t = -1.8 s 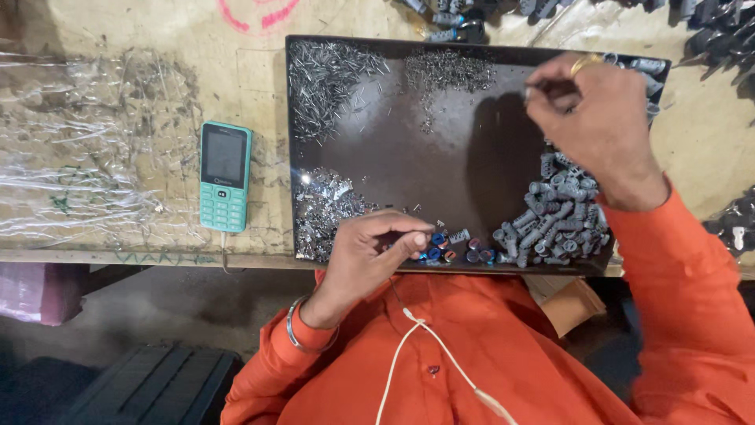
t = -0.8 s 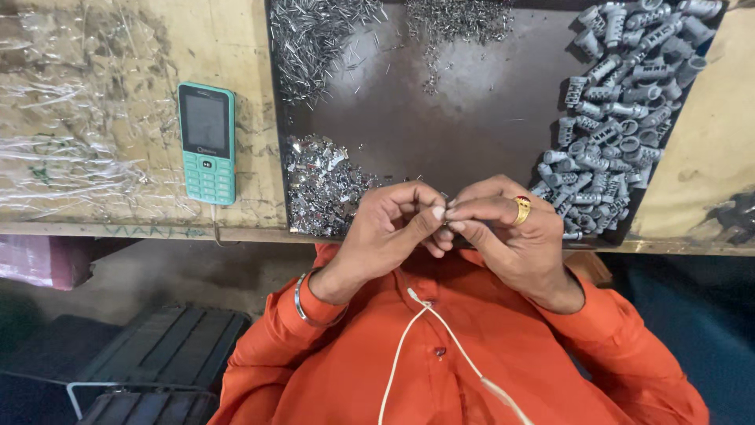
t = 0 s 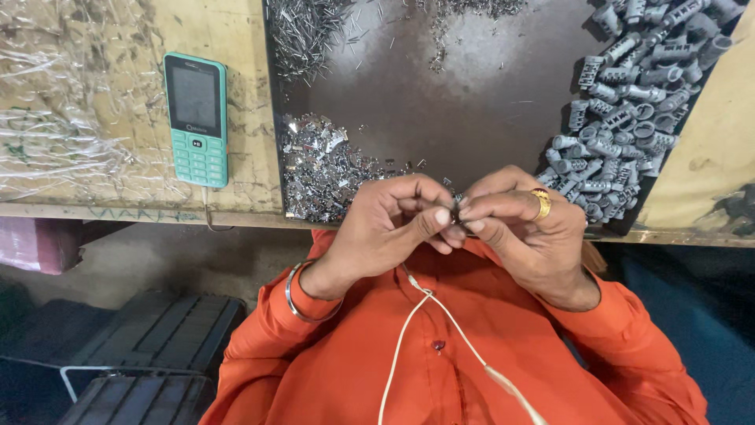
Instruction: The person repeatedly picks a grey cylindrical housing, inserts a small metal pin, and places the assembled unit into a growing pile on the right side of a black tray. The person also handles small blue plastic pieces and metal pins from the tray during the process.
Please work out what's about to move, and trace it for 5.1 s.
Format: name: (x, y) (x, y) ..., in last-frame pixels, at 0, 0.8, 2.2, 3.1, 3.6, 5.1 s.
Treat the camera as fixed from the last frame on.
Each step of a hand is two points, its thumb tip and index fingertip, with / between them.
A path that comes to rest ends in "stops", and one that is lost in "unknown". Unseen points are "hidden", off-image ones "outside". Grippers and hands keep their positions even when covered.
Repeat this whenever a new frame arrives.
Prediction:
small round metal lock part: (455, 214) (448, 219) (397, 179) (432, 194) (430, 218) (457, 225)
left hand: (442, 212)/(451, 212) (440, 215)/(448, 215) (397, 183)/(395, 181) (427, 195)/(418, 199) (432, 218)/(426, 216) (450, 229)/(439, 225)

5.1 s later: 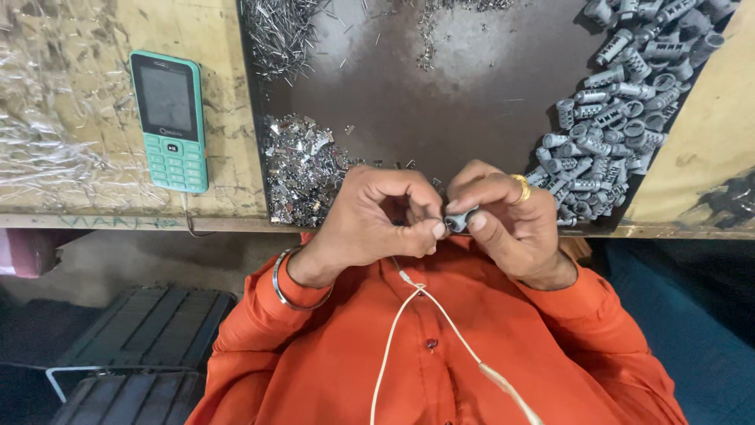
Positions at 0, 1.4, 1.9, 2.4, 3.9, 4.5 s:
grey cylindrical housing: (460, 220) (440, 194) (462, 224) (429, 203) (720, 69) (720, 69)
small blue cap: hidden (473, 200) (486, 227) (452, 204) hidden hidden
small round metal lock part: hidden hidden hidden hidden (379, 184) (428, 181)
left hand: (439, 229)/(428, 225) (436, 196)/(443, 178) (470, 238)/(483, 216) (445, 206)/(453, 186) (384, 192)/(372, 172) (414, 185)/(422, 174)
right hand: (477, 220)/(462, 209) (489, 198)/(494, 179) (708, 42)/(740, 53) (713, 111)/outside (388, 180)/(388, 180) (532, 72)/(533, 64)

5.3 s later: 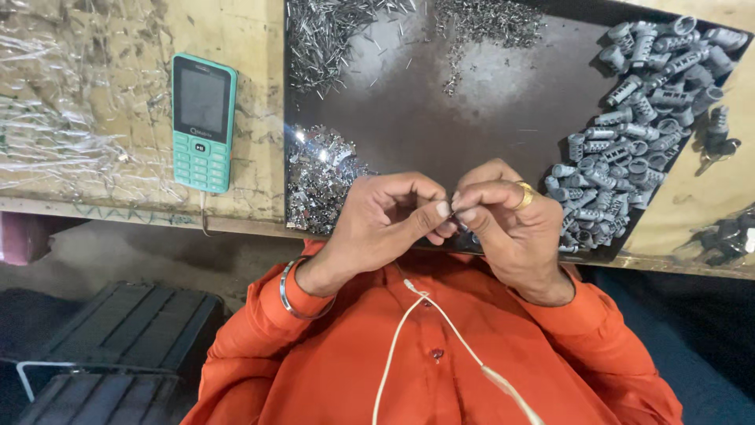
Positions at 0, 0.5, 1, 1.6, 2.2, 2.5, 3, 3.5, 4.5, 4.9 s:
small round metal lock part: (451, 208) (416, 218) (402, 194) (433, 208) (440, 216) (439, 229) (449, 220) (446, 234) hidden hidden
grey cylindrical housing: hidden hidden hidden hidden hidden hidden (482, 209) (460, 228) (397, 193) (453, 207)
left hand: (440, 207)/(445, 212) (417, 215)/(421, 215) (397, 196)/(393, 198) (425, 210)/(425, 211) (440, 220)/(427, 219) (436, 231)/(431, 226) (446, 223)/(442, 220) (440, 241)/(433, 236) (399, 211)/(398, 191) (448, 210)/(456, 194)
right hand: (466, 215)/(466, 209) (430, 192)/(409, 173) (383, 44)/(395, 47) (449, 216)/(455, 208) (459, 220)/(462, 215) (447, 237)/(452, 224) (479, 209)/(475, 191) (465, 243)/(471, 236) (455, 222)/(440, 208) (487, 225)/(486, 211)

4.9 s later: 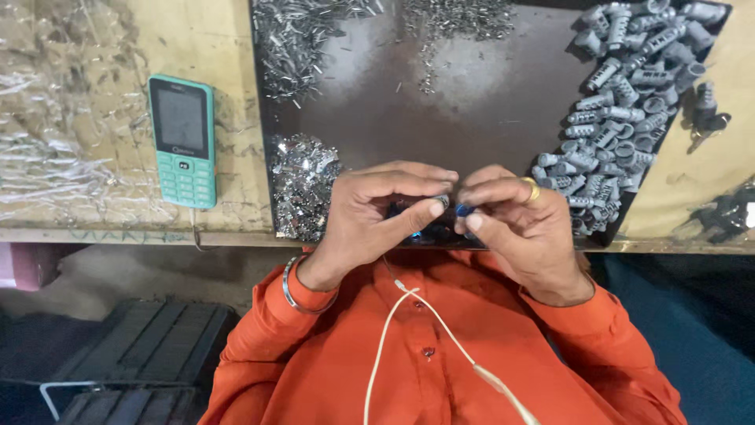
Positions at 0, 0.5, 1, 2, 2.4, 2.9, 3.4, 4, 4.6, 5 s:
grey cylindrical housing: (704, 97) (704, 97) (481, 168) hidden hidden hidden hidden hidden hidden hidden
black-headed key: (709, 123) (709, 123) (546, 187) hidden hidden hidden hidden hidden hidden hidden
grey cylindrical housing: (440, 203) (464, 238) (443, 209) hidden hidden hidden hidden hidden hidden hidden
small blue cap: (464, 210) (477, 241) (455, 211) hidden hidden hidden hidden hidden hidden hidden
left hand: (435, 207)/(442, 190) (468, 249)/(477, 227) (453, 215)/(455, 196) (355, 181)/(340, 154) (375, 203)/(366, 178) (379, 202)/(377, 189) (407, 204)/(409, 203) (403, 206)/(404, 193) (407, 218)/(408, 198) (401, 212)/(405, 203)
right hand: (477, 218)/(475, 204) (597, 161)/(634, 167) (510, 170)/(562, 149) (416, 7)/outside (424, 167)/(423, 155) (524, 56)/(530, 51) (437, 205)/(435, 202) (425, 211)/(426, 192) (426, 215)/(426, 199) (414, 207)/(421, 203)

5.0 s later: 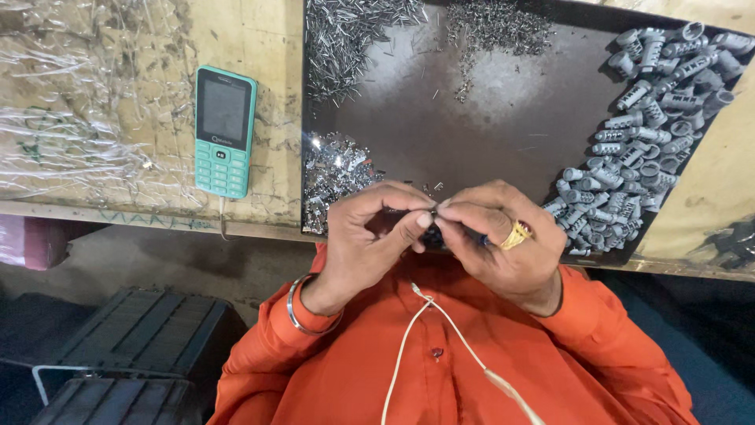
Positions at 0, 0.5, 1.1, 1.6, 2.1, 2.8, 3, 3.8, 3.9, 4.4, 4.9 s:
small round metal lock part: (432, 213) (392, 199) (391, 190) (443, 216) (433, 224) (413, 183) (415, 186) (409, 178) (406, 180) (425, 193) (443, 196)
left hand: (425, 216)/(429, 207) (388, 202)/(390, 194) (380, 191)/(382, 193) (430, 215)/(437, 216) (430, 221)/(439, 214) (408, 189)/(406, 191) (413, 187)/(412, 189) (401, 181)/(403, 181) (402, 181)/(402, 182) (418, 195)/(420, 195) (438, 199)/(433, 195)
right hand: (439, 212)/(449, 207) (450, 196)/(452, 185) (416, 211)/(416, 207) (467, 220)/(468, 213) (453, 208)/(439, 196) (405, 150)/(405, 137) (401, 81)/(404, 71) (414, 139)/(412, 125) (424, 177)/(421, 164) (438, 198)/(447, 190) (456, 206)/(469, 204)

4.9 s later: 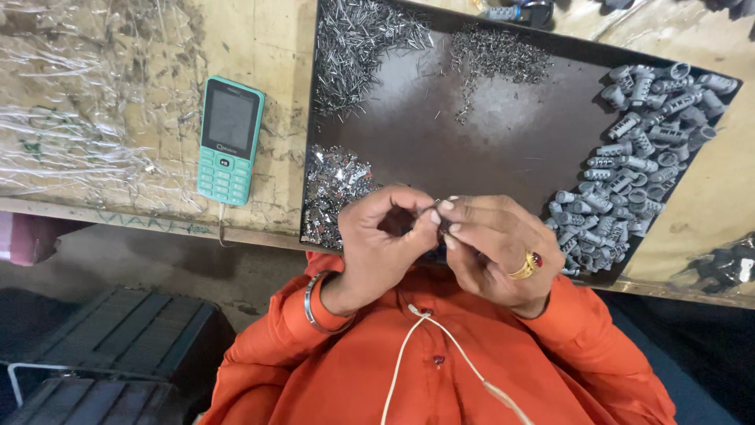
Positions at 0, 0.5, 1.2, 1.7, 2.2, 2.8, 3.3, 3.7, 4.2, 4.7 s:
small round metal lock part: (440, 211) (441, 220) (454, 254) (454, 235) (455, 248) (457, 261) hidden hidden hidden hidden
grey cylindrical housing: hidden hidden hidden hidden (505, 211) (467, 261) (436, 237) (407, 214) (454, 240) (461, 264)
small blue cap: hidden hidden hidden hidden hidden hidden hidden hidden (464, 249) (468, 269)
left hand: (435, 214)/(430, 210) (434, 222)/(432, 221) (449, 255)/(452, 250) (453, 235)/(451, 231) (455, 247)/(449, 243) (450, 269)/(444, 260) (448, 229)/(448, 216) (403, 231)/(404, 210) (447, 242)/(457, 227) (467, 275)/(478, 259)
right hand: (453, 223)/(465, 221) (453, 223)/(461, 215) (474, 261)/(477, 228) (586, 173)/(584, 159) (505, 211)/(507, 190) (478, 267)/(480, 258) (477, 232)/(479, 225) (460, 261)/(432, 244) (488, 257)/(489, 246) (750, 145)/outside

